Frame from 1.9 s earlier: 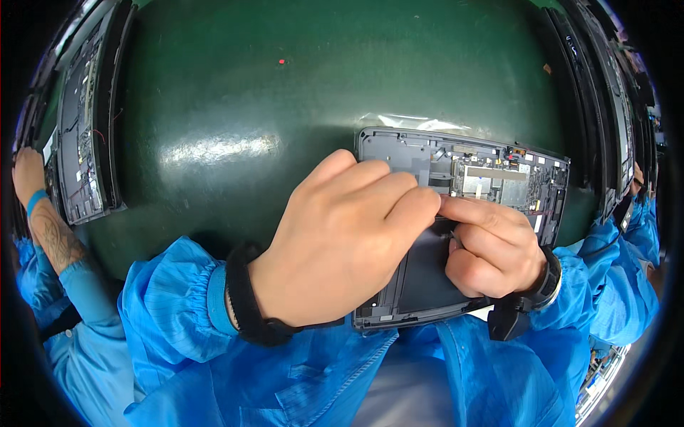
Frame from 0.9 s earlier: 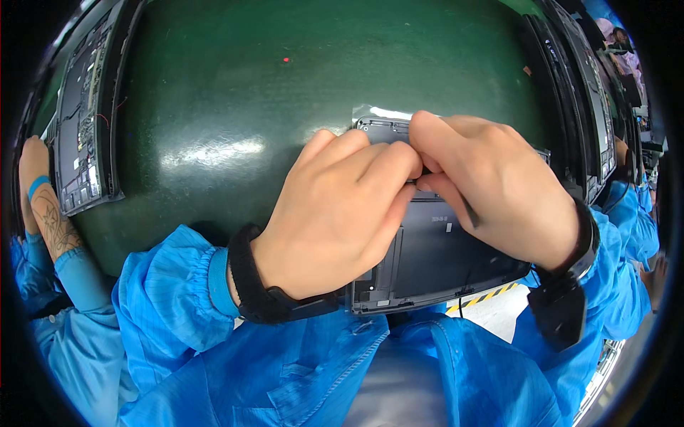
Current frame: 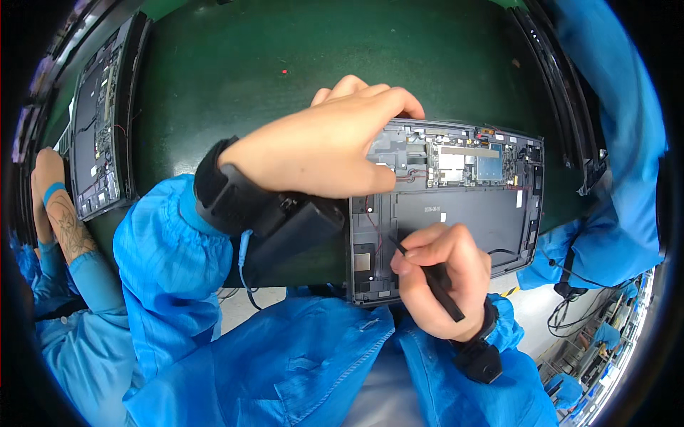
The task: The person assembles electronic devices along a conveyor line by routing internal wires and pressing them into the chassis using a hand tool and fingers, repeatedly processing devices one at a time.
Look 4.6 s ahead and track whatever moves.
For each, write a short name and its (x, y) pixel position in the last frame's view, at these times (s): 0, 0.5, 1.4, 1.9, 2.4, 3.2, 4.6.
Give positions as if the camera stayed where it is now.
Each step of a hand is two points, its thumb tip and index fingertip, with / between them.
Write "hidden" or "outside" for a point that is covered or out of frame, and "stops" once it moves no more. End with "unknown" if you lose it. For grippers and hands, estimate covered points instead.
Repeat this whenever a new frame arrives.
open gray laptop chassis: (449, 206) (449, 204) (456, 205) (453, 203) (454, 207) (454, 202) outside
black plastic pry tool: (433, 283) (428, 269) (447, 259) (438, 234) (436, 234) (425, 295) hidden
left hand: (372, 166)/(415, 111) (381, 168)/(418, 119) (377, 169)/(417, 116) (389, 168)/(416, 116) (383, 168)/(414, 115) (386, 171)/(417, 115) (321, 61)/(315, 36)
right hand: (400, 264)/(413, 259) (397, 250)/(410, 249) (407, 247)/(420, 247) (403, 211)/(411, 207) (400, 212)/(408, 210) (398, 275)/(415, 281) outside

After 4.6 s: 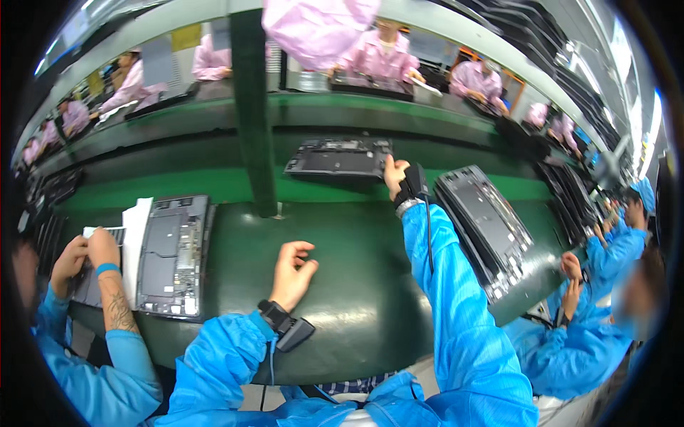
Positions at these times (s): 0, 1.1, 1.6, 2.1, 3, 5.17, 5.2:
open gray laptop chassis: (340, 158) (274, 171) stops
left hand: (315, 263)/(311, 247) (374, 279)/(377, 268) (366, 335)/(375, 315) (340, 340)/(336, 316) (419, 374)/(407, 347) (337, 367)/(324, 353) (341, 372)/(325, 355)
right hand: (387, 158)/(395, 168) (359, 328)/(380, 317) (377, 315)/(400, 303) (395, 317)/(424, 306) (382, 294)/(379, 265) (406, 385)/(412, 369) (409, 382)/(416, 366)

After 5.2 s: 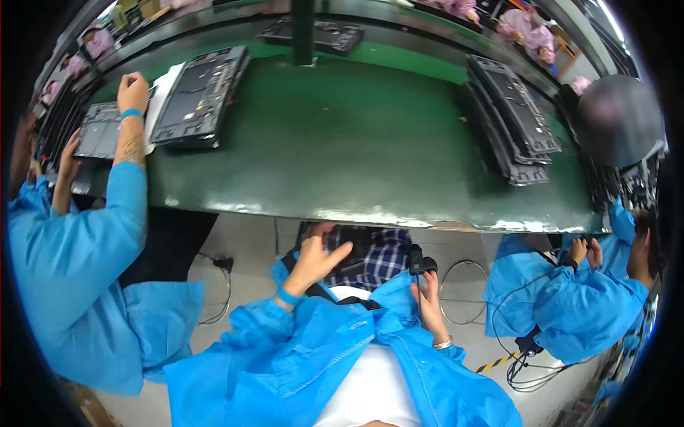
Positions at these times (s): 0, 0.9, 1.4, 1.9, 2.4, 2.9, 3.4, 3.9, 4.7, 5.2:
left hand: (346, 248)/(333, 226) (324, 164)/(325, 150) (284, 113)/(287, 101) (217, 61)/(223, 58) (231, 146)/(236, 133) (303, 257)/(306, 243) (505, 97)/outside unknown
right hand: (413, 287)/(422, 272) (432, 223)/(426, 223) (412, 238)/(410, 239) (408, 270)/(409, 270) (401, 310)/(404, 310) (451, 289)/(438, 296) unknown

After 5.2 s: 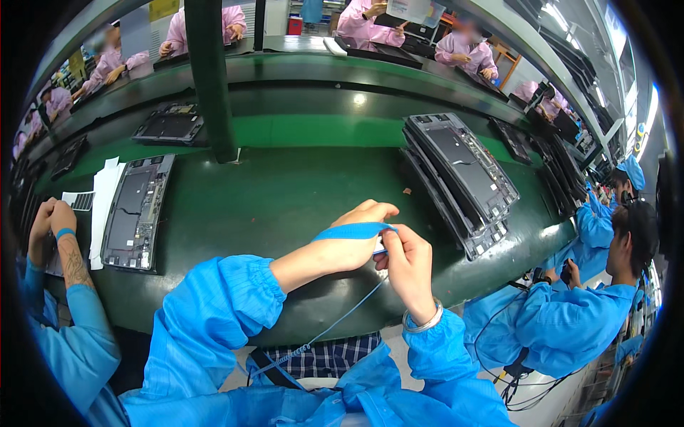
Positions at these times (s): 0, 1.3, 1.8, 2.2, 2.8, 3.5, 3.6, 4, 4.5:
black plastic pry tool: (339, 248) (339, 248) (339, 248) (339, 248) (366, 247) (394, 245) (399, 244) (378, 249) (352, 255)
open gray laptop chassis with black cable: (463, 164) (463, 164) (464, 157) (454, 164) (249, 273) (299, 292) (315, 285) (332, 282) (333, 281)
left hand: (381, 225)/(392, 215) (398, 118)/(395, 117) (411, 111)/(408, 107) (414, 120)/(401, 106) (168, 324)/(157, 289) (254, 357)/(223, 324) (273, 352)/(246, 320) (281, 277)/(284, 259) (298, 278)/(293, 269)
right hand: (385, 227)/(374, 233) (369, 352)/(359, 352) (504, 206)/(519, 196) (513, 207)/(521, 200) (369, 267)/(362, 242) (405, 248)/(400, 242) (410, 248)/(405, 242) (394, 276)/(377, 268) (347, 301)/(343, 291)

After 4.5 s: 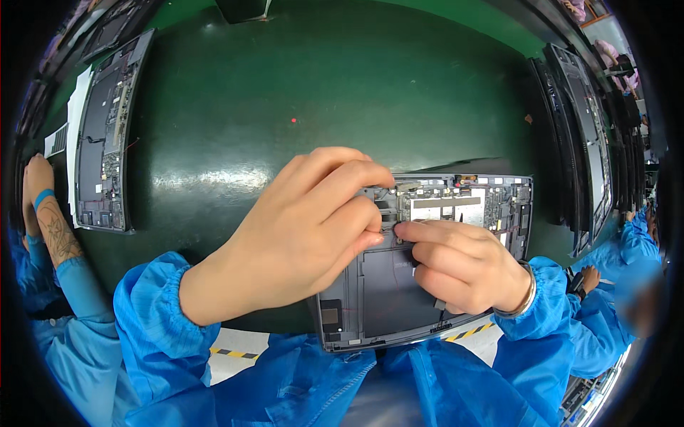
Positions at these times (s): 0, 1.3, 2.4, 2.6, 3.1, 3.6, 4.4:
black plastic pry tool: (461, 219) hidden (427, 227) hidden hidden hidden hidden
left hand: (363, 240)/(359, 229) (346, 246)/(344, 241) (327, 245)/(333, 240) (318, 240)/(334, 231) (314, 246)/(328, 240) (320, 240)/(333, 205) (378, 343)/(400, 300)
right hand: (429, 283)/(431, 272) (415, 282)/(413, 275) (390, 287)/(386, 273) (397, 283)/(397, 276) (397, 282)/(395, 279) (393, 289)/(390, 278) (434, 282)/(425, 260)

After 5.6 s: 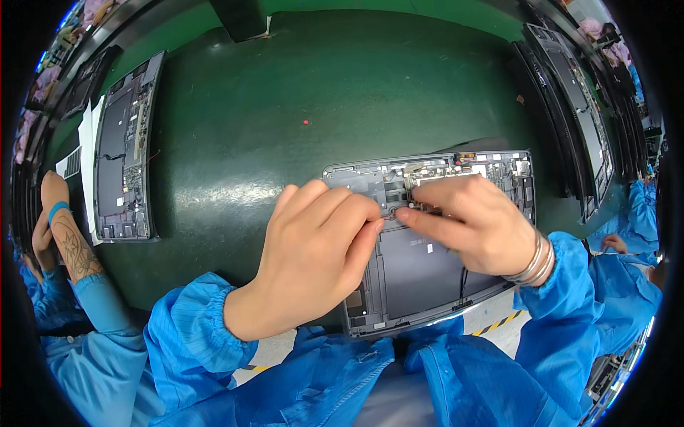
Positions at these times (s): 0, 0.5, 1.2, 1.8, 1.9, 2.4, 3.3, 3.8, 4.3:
black plastic pry tool: (430, 209) (404, 196) (489, 238) (404, 308) (400, 309) (407, 322) (408, 268) stops
open gray laptop chassis with black cable: (432, 238) (430, 239) (433, 243) (431, 238) (429, 238) (427, 238) (417, 239) stops
left hand: (370, 225)/(370, 224) (371, 226)/(369, 223) (354, 218)/(372, 182) (366, 214)/(391, 152) (365, 213)/(390, 152) (365, 212)/(392, 153) (367, 212)/(385, 157) (360, 209)/(384, 159) (361, 209)/(382, 160)
right hand: (440, 234)/(412, 210) (406, 206)/(414, 196) (500, 239)/(480, 215) (371, 301)/(385, 295) (371, 297)/(384, 295) (380, 299)/(395, 302) (383, 260)/(398, 256) stops

